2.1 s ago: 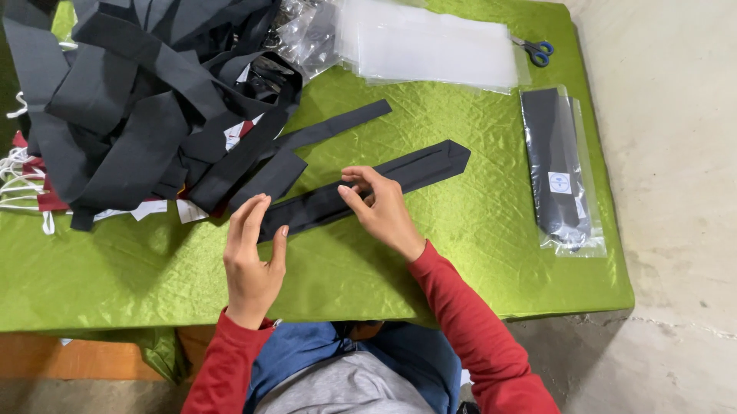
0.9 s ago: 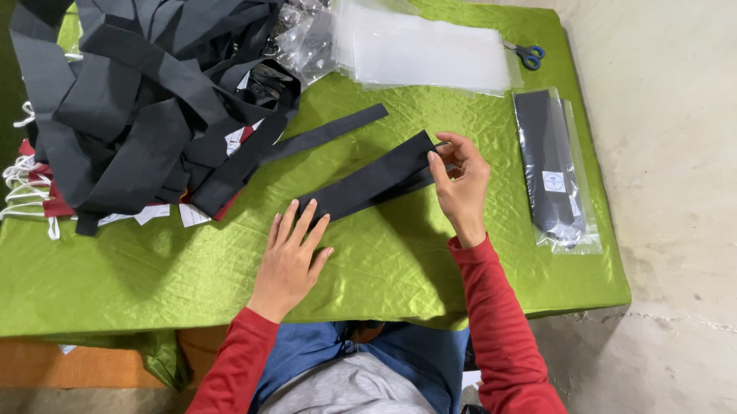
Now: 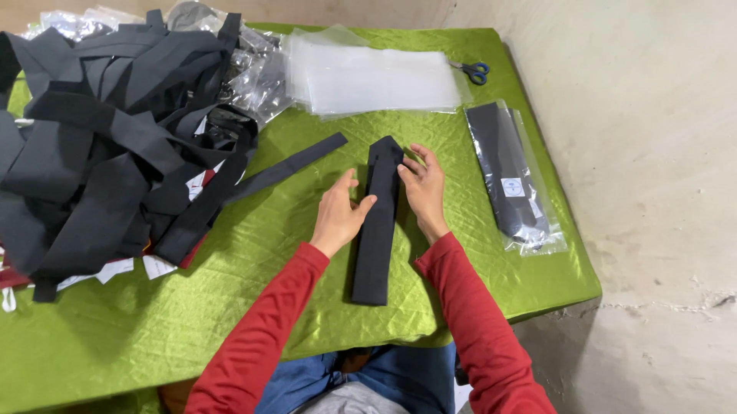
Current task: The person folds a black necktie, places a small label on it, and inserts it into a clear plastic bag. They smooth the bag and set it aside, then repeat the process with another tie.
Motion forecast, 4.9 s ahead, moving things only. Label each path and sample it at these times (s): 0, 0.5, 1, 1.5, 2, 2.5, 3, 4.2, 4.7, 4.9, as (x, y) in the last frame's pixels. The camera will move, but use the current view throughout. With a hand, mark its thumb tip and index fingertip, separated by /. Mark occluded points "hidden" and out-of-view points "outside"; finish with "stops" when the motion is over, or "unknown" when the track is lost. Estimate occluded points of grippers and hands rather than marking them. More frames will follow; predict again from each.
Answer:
black necktie: (377, 224) (385, 233) (378, 222) (365, 220) (366, 218) (356, 265) (327, 204) (316, 223) (376, 224) (374, 241)
left hand: (372, 199)/(351, 174) (373, 180)/(369, 173) (369, 174)/(368, 170) (366, 170)/(365, 171) (360, 171)/(362, 146) (289, 169)/(275, 156) (201, 248)/(157, 240) (272, 254)/(249, 234) (425, 255)/(408, 215) (442, 245)/(424, 245)
right hand: (401, 167)/(414, 145) (379, 167)/(381, 158) (372, 170)/(374, 180) (370, 169)/(370, 174) (368, 170)/(377, 150) (423, 175)/(429, 169) (481, 173)/(478, 170) (459, 180)/(466, 159) (531, 173)/(557, 143) (461, 184)/(473, 141)

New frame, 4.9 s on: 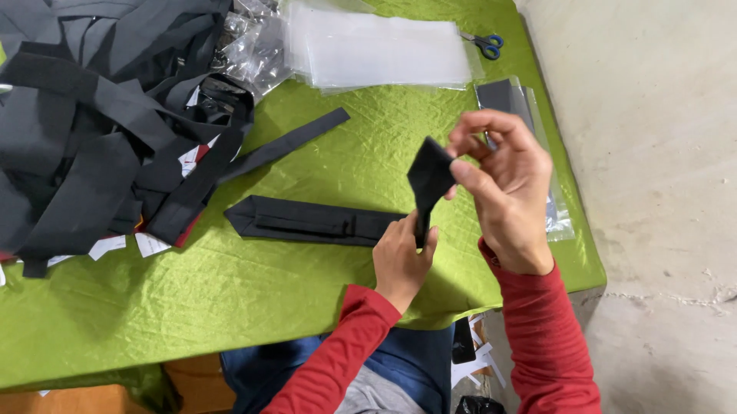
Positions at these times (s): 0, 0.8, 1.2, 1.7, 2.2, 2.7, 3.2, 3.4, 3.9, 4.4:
black necktie: (363, 227) (313, 224) (313, 225) (312, 223) (315, 223) (317, 222) (320, 221) (330, 216) (311, 223) (355, 196)
left hand: (436, 230)/(417, 230) (268, 220)/(249, 211) (240, 223)/(224, 205) (266, 224)/(255, 219) (254, 223)/(255, 218) (276, 236)/(287, 226) (247, 238)/(266, 219) (257, 230)/(258, 205) (332, 215)/(337, 208) (334, 151)/(343, 136)
right hand: (455, 169)/(470, 121) (376, 235)/(370, 227) (377, 234)/(371, 225) (375, 235)/(368, 224) (392, 234)/(382, 216) (390, 243)/(382, 235) (407, 234)/(398, 228) (411, 225)/(404, 221) (376, 271)/(368, 261) (360, 178)/(358, 159)

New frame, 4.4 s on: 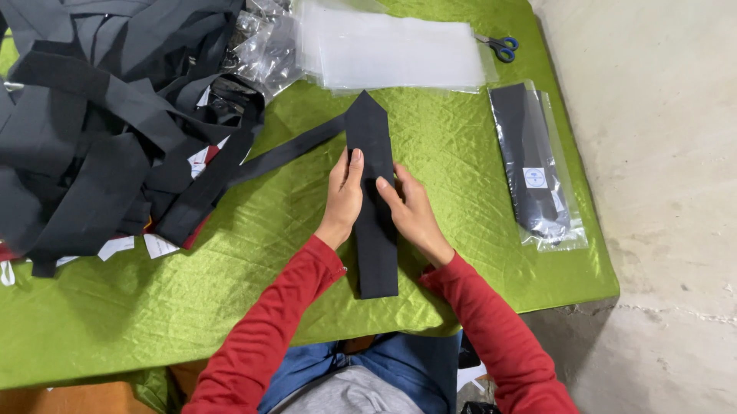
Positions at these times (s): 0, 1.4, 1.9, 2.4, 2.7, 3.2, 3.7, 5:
black necktie: (372, 198) (365, 216) (360, 219) (363, 212) (372, 205) (387, 190) (380, 204) (373, 219)
left hand: (353, 152)/(362, 137) (377, 168)/(372, 154) (375, 172)/(374, 157) (371, 164)/(367, 148) (378, 173)/(375, 157) (399, 234)/(389, 199) (385, 298)/(380, 259) (357, 146)/(358, 160)
right hand: (379, 181)/(376, 161) (386, 132)/(382, 152) (389, 129)/(383, 144) (368, 142)/(372, 145) (380, 133)/(382, 142) (389, 132)/(388, 143) (386, 140)/(386, 150) (379, 144)/(377, 157)

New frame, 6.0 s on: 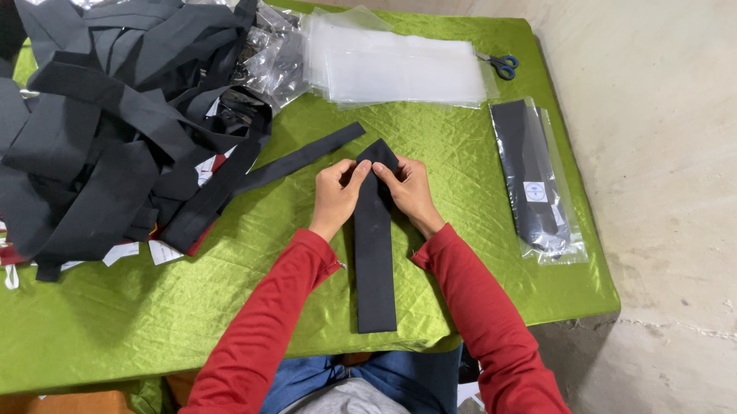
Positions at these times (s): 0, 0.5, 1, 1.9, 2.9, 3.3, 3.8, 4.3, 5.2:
black necktie: (374, 237) (366, 231) (386, 223) (374, 233) (375, 243) stops
small white label: (164, 252) (164, 252) (164, 252) (164, 252) (154, 261) (158, 264) (140, 271) (344, 179) (375, 176)
left hand: (366, 162)/(362, 181) (358, 161)/(354, 185) (399, 261)/(393, 264) (384, 330)/(372, 285) (167, 264)/(146, 257) (170, 265)/(144, 247) (144, 267)/(122, 258) (334, 182)/(337, 183) (364, 180)/(365, 161)
right hand: (373, 161)/(374, 173) (378, 160)/(381, 177) (393, 154)/(393, 169) (384, 165)/(390, 185) (420, 153)/(410, 155) (417, 155)/(408, 160) (411, 157)/(402, 162) (396, 166)/(391, 163) (383, 174)/(384, 159)

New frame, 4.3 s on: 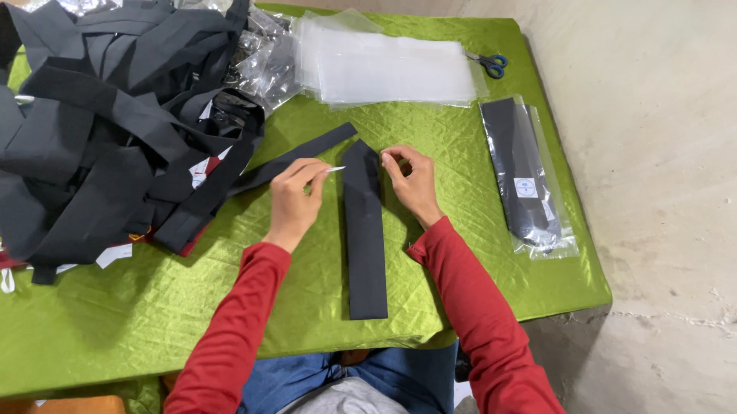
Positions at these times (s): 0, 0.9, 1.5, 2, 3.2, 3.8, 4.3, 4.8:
small white label: (335, 169) (365, 165) (361, 167) (362, 172) stops
left hand: (325, 172)/(328, 172) (355, 170)/(356, 152) (355, 169)/(356, 164) (367, 182)/(363, 181) (357, 176)/(351, 187) (347, 168)/(346, 183) (343, 170)/(342, 163) (343, 170)/(344, 166)
right hand: (386, 156)/(380, 154) (374, 164)/(374, 150) (368, 174)/(363, 151) (373, 167)/(376, 143) (374, 165)/(374, 157) (380, 161)/(378, 158) stops

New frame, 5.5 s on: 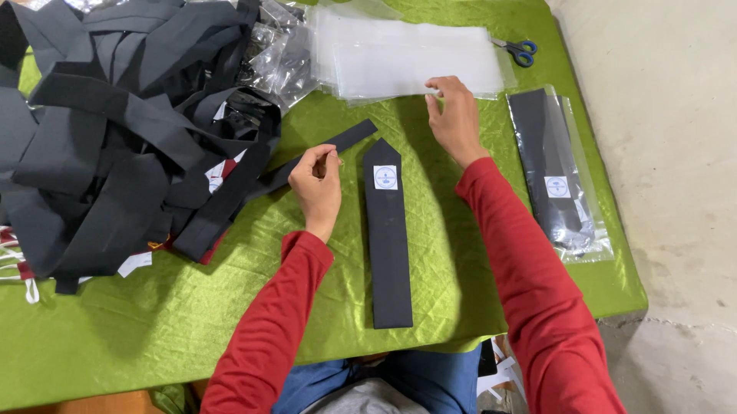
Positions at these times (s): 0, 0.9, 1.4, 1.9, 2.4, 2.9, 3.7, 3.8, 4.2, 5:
clear plastic bag: hidden (347, 58) (322, 86) (319, 97) (320, 98) (307, 101) (310, 114) stops
clear plastic bag: hidden hidden hidden hidden (325, 78) (361, 51) (388, 72) (388, 69) (391, 69) (392, 80)
left hand: (331, 156)/(336, 150) (335, 158)/(341, 154) (305, 138)/(311, 133) (324, 151)/(314, 131) (334, 143)/(333, 139) (338, 144)/(335, 138) (330, 150)/(321, 131) (332, 151)/(321, 130) (333, 157)/(322, 130) (337, 158)/(327, 131)
right hand: (429, 98)/(426, 89) (329, 117)/(313, 93) (357, 137)/(342, 130) (354, 151)/(354, 144) (345, 153)/(346, 152) (422, 52)/(425, 61) (398, 120)/(410, 127) (397, 118)/(408, 124) (393, 119)/(406, 123) (391, 103)/(399, 94)

